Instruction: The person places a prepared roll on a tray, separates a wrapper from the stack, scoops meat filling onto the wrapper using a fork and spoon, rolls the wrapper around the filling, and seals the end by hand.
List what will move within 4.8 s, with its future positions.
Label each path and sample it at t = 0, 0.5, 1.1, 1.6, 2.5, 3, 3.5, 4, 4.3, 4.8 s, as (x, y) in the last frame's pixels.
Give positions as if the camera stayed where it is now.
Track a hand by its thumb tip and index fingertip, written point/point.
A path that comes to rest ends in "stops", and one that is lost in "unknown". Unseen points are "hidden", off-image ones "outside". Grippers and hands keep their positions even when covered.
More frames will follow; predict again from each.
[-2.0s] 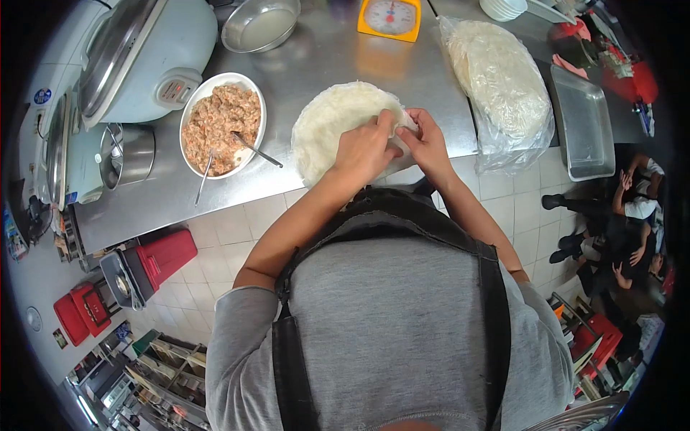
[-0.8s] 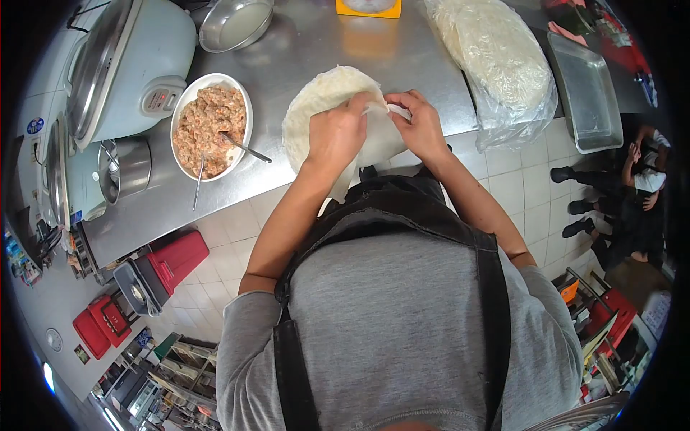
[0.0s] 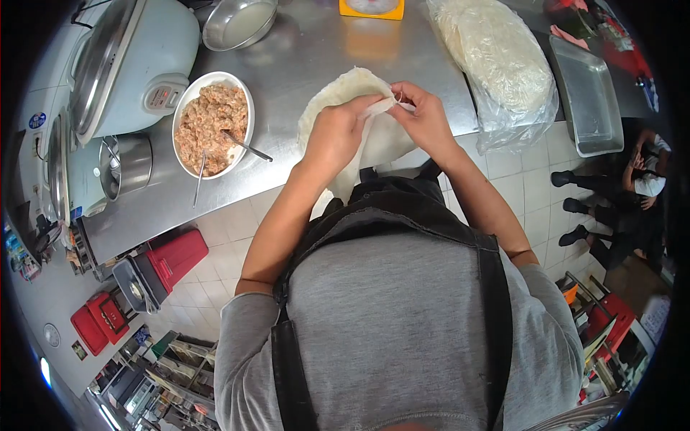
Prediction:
round white spring roll wrapper: (356, 131) (352, 135) (362, 140) (338, 129) (309, 123) (383, 50) (354, 90) (356, 91) (352, 95) (352, 95)
thin bunch of round white wrappers: (379, 135) (376, 139) (389, 139) (402, 141) (490, 48) (504, 51) stops
left hand: (360, 116)/(377, 97) (383, 135)/(369, 100) (370, 121)/(370, 110) (332, 154)/(335, 101) (290, 88)/(295, 72) (286, 89)/(309, 75) (359, 99)/(340, 71) (349, 110)/(330, 78) (363, 132)/(340, 95) (305, 180)/(303, 166)
right hand: (386, 109)/(384, 93) (379, 118)/(372, 107) (378, 107)/(388, 94) (379, 113)/(371, 102) (509, 24)/(527, 1) (455, 74)/(456, 67) (365, 113)/(349, 78) (386, 105)/(387, 63) (376, 105)/(373, 66) (368, 100)/(365, 61)

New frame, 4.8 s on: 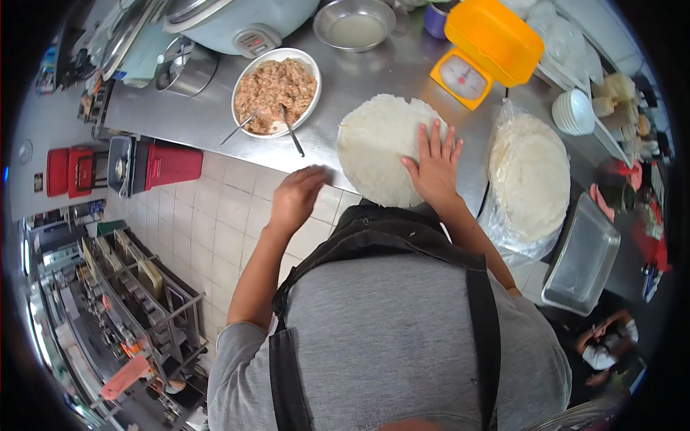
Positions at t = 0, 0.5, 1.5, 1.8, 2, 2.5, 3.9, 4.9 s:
metal spoon: (238, 128) (244, 122) (251, 109) (273, 118) (247, 121) (258, 132) (472, 24) (482, 31)
metal fork: (292, 131) (292, 131) (322, 111) (315, 117) (321, 121) (306, 122) (502, 174) (535, 69)
left hand: (319, 186)/(324, 175) (244, 143)/(235, 127) (233, 135)/(240, 115) (255, 135)/(271, 119) (234, 137)/(247, 121) (238, 152)/(249, 139) (451, 17)/(457, 16) (461, 8)/(470, 5)
right hand: (404, 157)/(422, 126) (297, 142)/(300, 135) (321, 129)/(319, 128) (314, 129)/(311, 130) (317, 133)/(314, 134) (303, 131)/(300, 130) (490, 205)/(489, 193) (557, 105)/(549, 81)

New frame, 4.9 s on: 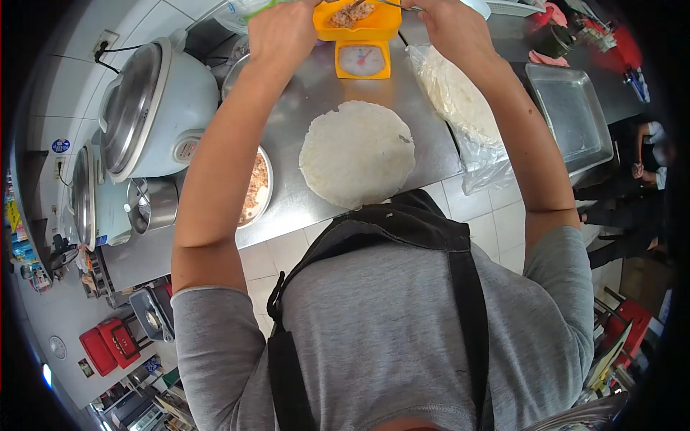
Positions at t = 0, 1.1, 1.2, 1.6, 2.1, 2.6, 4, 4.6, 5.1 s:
metal spoon: (337, 14) (332, 16) (331, 19) (330, 19) (329, 19) (328, 20) (229, 108) (211, 199) (267, 30)
metal fork: (396, 5) hidden hidden hidden hidden hidden (296, 84) (244, 169) outside
left hand: (307, 11)/(313, 3) (310, 14)/(313, 9) (309, 12)/(312, 5) (312, 9)/outside (309, 27)/(309, 10) (306, 16)/(307, 9) (211, 137)/(213, 121) (213, 222)/(212, 212) (252, 60)/(258, 43)
right hand: (433, 17)/(412, 5) (403, 4)/outside (405, 2)/outside (418, 7)/(407, 1) (412, 6)/outside (420, 9)/(410, 6) (334, 85)/(313, 77) (275, 164)/(255, 162) (436, 4)/outside

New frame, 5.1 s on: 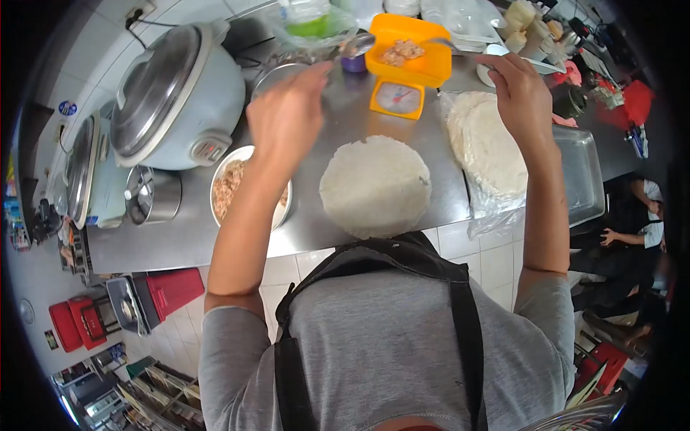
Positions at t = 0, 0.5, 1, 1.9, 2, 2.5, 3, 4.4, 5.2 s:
metal spoon: (340, 55) (389, 47) (379, 50) (342, 155) (343, 183) (353, 88) (382, 50) (370, 206) (381, 217)
metal fork: (458, 50) (438, 59) (452, 40) (444, 132) (427, 166) (479, 118) (430, 57) (413, 205) (430, 222)
left hand: (317, 81)/(326, 64) (370, 64)/(378, 52) (373, 59)/(365, 58) (329, 168)/(330, 154) (330, 196)/(331, 184) (334, 101)/(340, 88) (371, 58)/(372, 55) (355, 223)/(365, 212) (361, 230)/(366, 228)
right hand: (493, 73)/(481, 58) (463, 68)/(451, 60) (479, 44)/(466, 39) (482, 147)/(470, 132) (458, 178)/(448, 166) (507, 139)/(499, 123) (457, 68)/(446, 58) (434, 219)/(427, 209) (451, 236)/(445, 228)

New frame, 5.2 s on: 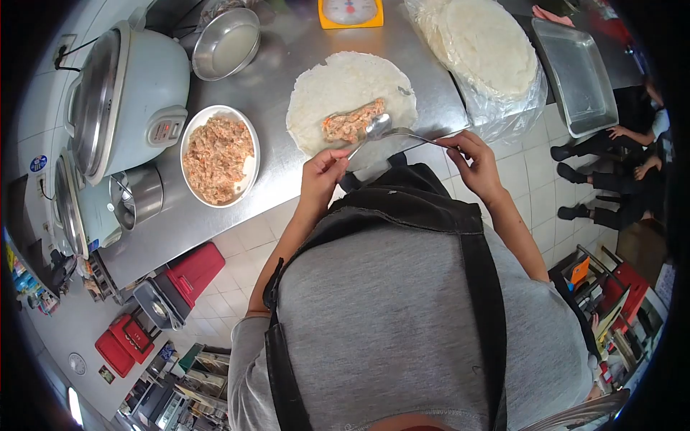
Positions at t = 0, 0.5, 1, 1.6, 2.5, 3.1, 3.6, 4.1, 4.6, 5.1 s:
metal spoon: (362, 141) (333, 131) (357, 134) (343, 134) (354, 131) (331, 121) (351, 121) (353, 118) (317, 127) (318, 137)
metal fork: (420, 137) (398, 132) (413, 125) (402, 132) (422, 127) (399, 133) (415, 126) (424, 124) (396, 142) (376, 131)
left hand: (343, 161)/(348, 157) (328, 149)/(333, 134) (340, 157)/(347, 141) (324, 155)/(333, 143) (337, 148)/(346, 136) (314, 150)/(321, 134) (336, 149)/(342, 136) (337, 141)/(344, 130) (306, 151)/(313, 137) (302, 167)/(308, 155)
right hand: (449, 149)/(440, 141) (424, 144)/(414, 135) (439, 140)/(431, 131) (428, 146)/(420, 136) (443, 139)/(437, 130) (427, 146)/(418, 137) (437, 140)/(431, 130) (447, 140)/(441, 131) (424, 148)/(416, 141) (398, 143)/(390, 136)

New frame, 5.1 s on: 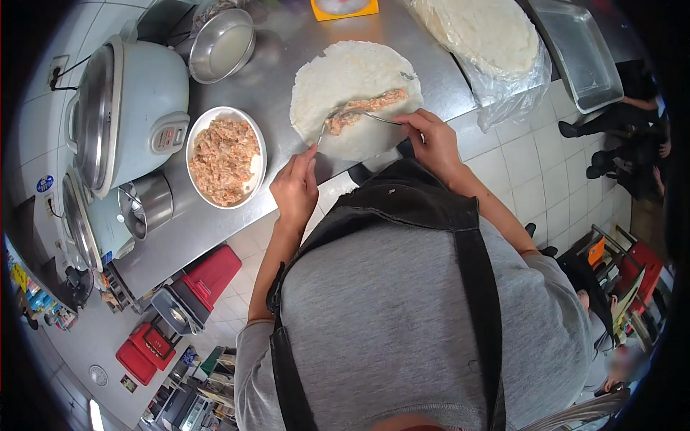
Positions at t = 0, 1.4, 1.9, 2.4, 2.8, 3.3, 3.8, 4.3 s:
metal spoon: (323, 129) (339, 128) (355, 125) (373, 121) (358, 121) (322, 116) (329, 134) (313, 142)
metal fork: (382, 119) (403, 119) (410, 117) (427, 116) (416, 109) (403, 125) (393, 120) (366, 131)
left hand: (309, 161)/(314, 148) (322, 156)/(327, 143) (337, 148)/(347, 134) (351, 148)/(363, 130) (340, 147)/(349, 131) (308, 149)/(314, 133) (315, 158)/(320, 145) (299, 172)/(304, 157)
right hand: (406, 129)/(397, 122) (429, 130)/(421, 121) (436, 129)/(428, 121) (454, 129)/(446, 119) (443, 119)/(434, 112) (434, 132)/(424, 123) (418, 128)/(407, 120) (395, 141)/(384, 133)

